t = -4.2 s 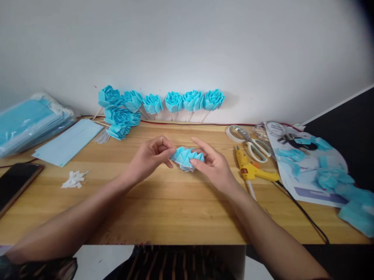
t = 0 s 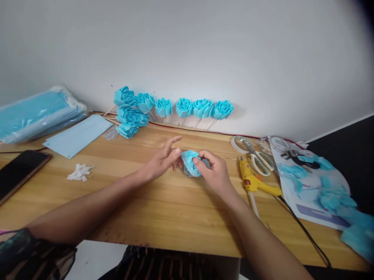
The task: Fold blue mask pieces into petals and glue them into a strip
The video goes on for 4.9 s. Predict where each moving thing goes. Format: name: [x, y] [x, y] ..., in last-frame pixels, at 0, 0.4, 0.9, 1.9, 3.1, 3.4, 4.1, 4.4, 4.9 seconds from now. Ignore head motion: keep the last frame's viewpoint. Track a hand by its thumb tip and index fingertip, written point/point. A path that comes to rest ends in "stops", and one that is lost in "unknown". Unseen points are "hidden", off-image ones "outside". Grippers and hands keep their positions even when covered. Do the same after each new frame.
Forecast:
blue folded petal strip: [191, 162] [193, 160] [193, 160] [187, 152] [188, 149] [189, 149] [187, 152] stops
left hand: [187, 152]/[187, 145] [190, 163]/[181, 166] [192, 168]/[183, 169] [189, 160]/[179, 167] [186, 153]/[178, 166] [189, 158]/[184, 158] [188, 161]/[181, 163] [188, 158]/[184, 162] [170, 137]/[175, 140]
right hand: [194, 159]/[196, 164] [195, 156]/[194, 162] [199, 152]/[193, 161] [194, 157]/[193, 142] [194, 160]/[192, 142] [195, 160]/[193, 141] [194, 161]/[191, 143] [194, 160]/[193, 141] [193, 164]/[189, 143]

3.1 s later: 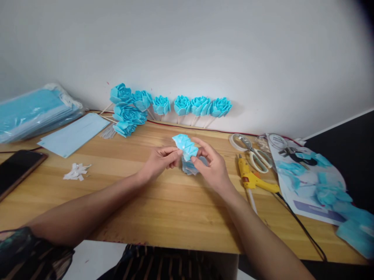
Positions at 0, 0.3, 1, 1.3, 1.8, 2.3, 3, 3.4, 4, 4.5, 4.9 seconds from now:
blue folded petal strip: [186, 146] [187, 146] [185, 149] [186, 147] [185, 149] [174, 143] [161, 143] [159, 146] stops
left hand: [184, 151]/[176, 164] [187, 156]/[182, 156] [187, 159]/[179, 161] [186, 157]/[182, 160] [168, 135]/[173, 138] [164, 138]/[162, 128] [152, 129]/[154, 134] [150, 133]/[151, 131] [184, 157]/[183, 162] [188, 169]/[192, 168] [185, 161]/[189, 161]
right hand: [192, 158]/[190, 140] [193, 158]/[191, 139] [192, 159]/[189, 141] [193, 158]/[192, 139] [191, 162]/[188, 141] [194, 156]/[188, 142] [209, 147]/[204, 135] [209, 146]/[204, 135] [199, 159]/[198, 163] [205, 149]/[203, 157] [199, 160]/[200, 165]

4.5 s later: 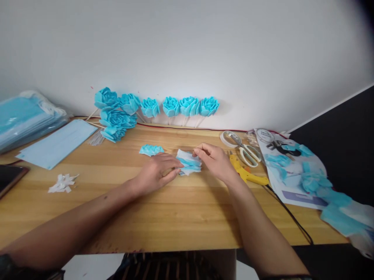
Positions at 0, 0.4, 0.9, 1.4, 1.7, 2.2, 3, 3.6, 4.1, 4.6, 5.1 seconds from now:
white mask piece: [187, 155] [186, 156] [197, 144] [190, 147] [200, 142] [214, 138] [202, 148] [190, 145] [189, 157] [186, 152] [181, 151]
blue mask piece: hidden [190, 161] [190, 161] [184, 160] [188, 155] [198, 148] [196, 158] hidden hidden hidden hidden
white mask piece: hidden hidden [191, 168] [188, 168] [180, 163] [187, 159] hidden hidden hidden hidden hidden
left hand: [180, 170]/[184, 169] [176, 163]/[181, 162] [175, 161]/[177, 167] [176, 156]/[175, 154] [175, 152]/[170, 160] [179, 156]/[177, 162] [191, 149]/[190, 149] [174, 142]/[184, 138] [175, 152]/[183, 148] [176, 148]/[175, 132] [171, 149]/[175, 143]
right hand: [196, 149]/[194, 157] [190, 160]/[192, 165] [203, 141]/[203, 148] [200, 143]/[200, 151] [212, 136]/[208, 141] [220, 130]/[214, 137] [210, 137]/[202, 137] [203, 154]/[191, 141] [198, 145]/[186, 140] [192, 151]/[187, 141] [199, 146]/[189, 142]

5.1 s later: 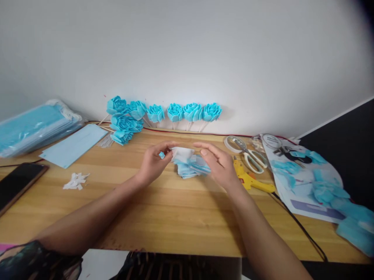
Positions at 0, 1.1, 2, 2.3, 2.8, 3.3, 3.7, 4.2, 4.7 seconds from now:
white mask piece: [182, 154] [192, 151] [186, 156] [189, 164] [189, 161] [194, 163] [194, 163] [191, 163] [194, 162]
left hand: [174, 152]/[178, 147] [189, 160]/[182, 151] [184, 154]/[180, 155] [187, 158]/[182, 164] [175, 147]/[184, 152] [188, 161]/[189, 160] [185, 156]/[186, 162] [182, 153]/[181, 160] [182, 151]/[181, 165]
right hand: [201, 150]/[192, 146] [201, 149]/[201, 152] [194, 152]/[192, 154] [194, 152]/[192, 160] [197, 152]/[194, 156] [199, 149]/[197, 156] [199, 149]/[197, 155] [198, 152]/[195, 156] [201, 149]/[197, 153]

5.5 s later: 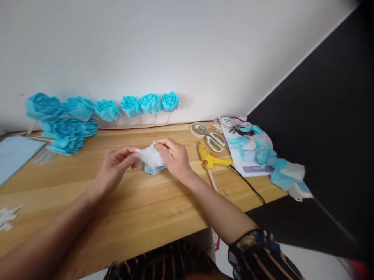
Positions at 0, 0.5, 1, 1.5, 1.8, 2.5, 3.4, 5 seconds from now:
left hand: [140, 154]/[139, 157] [137, 151]/[136, 156] [128, 149]/[138, 139] [144, 154]/[144, 140] [148, 159]/[149, 144] [150, 151]/[149, 157] unknown
right hand: [156, 144]/[151, 148] [155, 146]/[150, 146] [154, 148]/[152, 148] [154, 149]/[151, 143] [157, 145]/[158, 151] [160, 144]/[155, 136] unknown

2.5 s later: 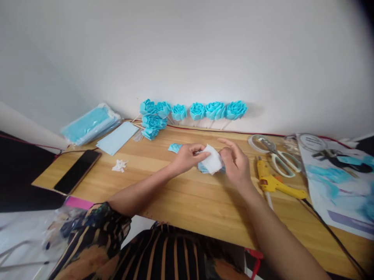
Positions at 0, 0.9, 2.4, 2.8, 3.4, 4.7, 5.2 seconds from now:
white mask piece: [212, 159] hidden hidden [233, 139] [209, 158] [202, 156] [205, 165]

